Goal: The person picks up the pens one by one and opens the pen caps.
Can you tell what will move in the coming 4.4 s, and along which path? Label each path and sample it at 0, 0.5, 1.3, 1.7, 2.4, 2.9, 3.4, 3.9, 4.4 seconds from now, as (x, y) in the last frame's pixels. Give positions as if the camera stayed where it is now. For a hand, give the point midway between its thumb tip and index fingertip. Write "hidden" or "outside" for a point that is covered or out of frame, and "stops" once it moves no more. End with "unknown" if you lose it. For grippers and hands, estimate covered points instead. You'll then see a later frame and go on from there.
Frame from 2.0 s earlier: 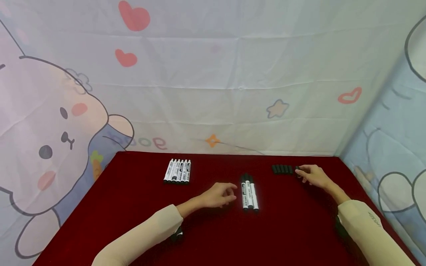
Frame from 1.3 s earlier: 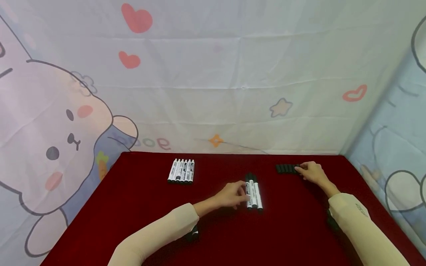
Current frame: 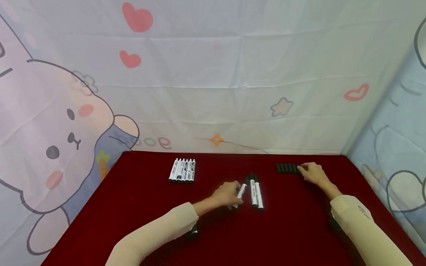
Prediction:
white marker pen: (240, 194) (233, 195) (219, 195) (225, 198) (229, 202) (232, 205) (232, 203) (234, 207) (236, 207)
black pen cap: (247, 180) (244, 185) (236, 191) (244, 197) (249, 204) (250, 207) hidden hidden hidden
left hand: (238, 192) (230, 193) (216, 189) (221, 192) (224, 195) (227, 199) (235, 203) stops
right hand: (293, 164) (293, 165) (276, 175) (263, 183) (245, 199) (244, 204) (243, 205) (248, 209) (248, 210)

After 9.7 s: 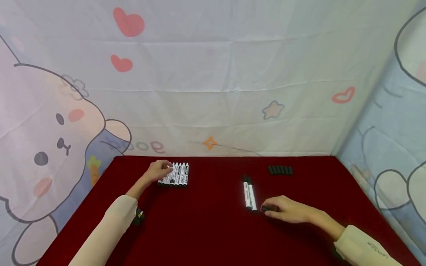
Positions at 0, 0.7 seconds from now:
black pen cap: (266, 209) (270, 200)
left hand: (174, 166) (195, 173)
right hand: (258, 207) (264, 199)

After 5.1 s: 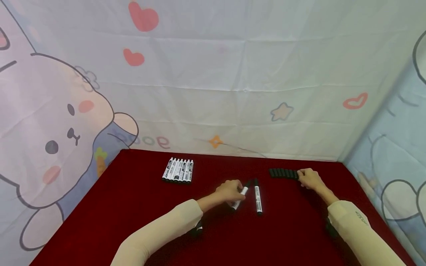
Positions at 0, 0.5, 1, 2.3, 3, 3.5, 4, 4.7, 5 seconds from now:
white marker pen: (240, 197) (232, 199) (231, 199) (235, 205) (233, 207) (233, 207) (215, 194) (218, 200) (211, 198)
black pen cap: (248, 184) (246, 191) (247, 197) (252, 209) hidden hidden hidden (262, 211) (261, 212)
left hand: (240, 190) (232, 191) (229, 192) (233, 198) (236, 205) (236, 206) (217, 194) (220, 198) (213, 194)
right hand: (291, 171) (292, 170) (281, 174) (248, 208) (246, 212) (245, 211) unknown

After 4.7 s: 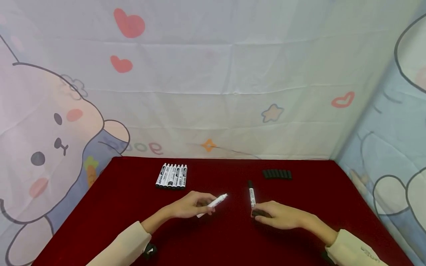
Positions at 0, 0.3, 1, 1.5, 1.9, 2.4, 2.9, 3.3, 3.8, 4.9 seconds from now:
white marker pen: (212, 205) (206, 202) (192, 194) (182, 189) (176, 184) (168, 176) (156, 174) (153, 175) (157, 175) (157, 176)
left hand: (214, 202) (208, 198) (195, 189) (186, 183) (181, 179) (174, 171) (162, 170) (158, 171) (161, 171) (161, 168)

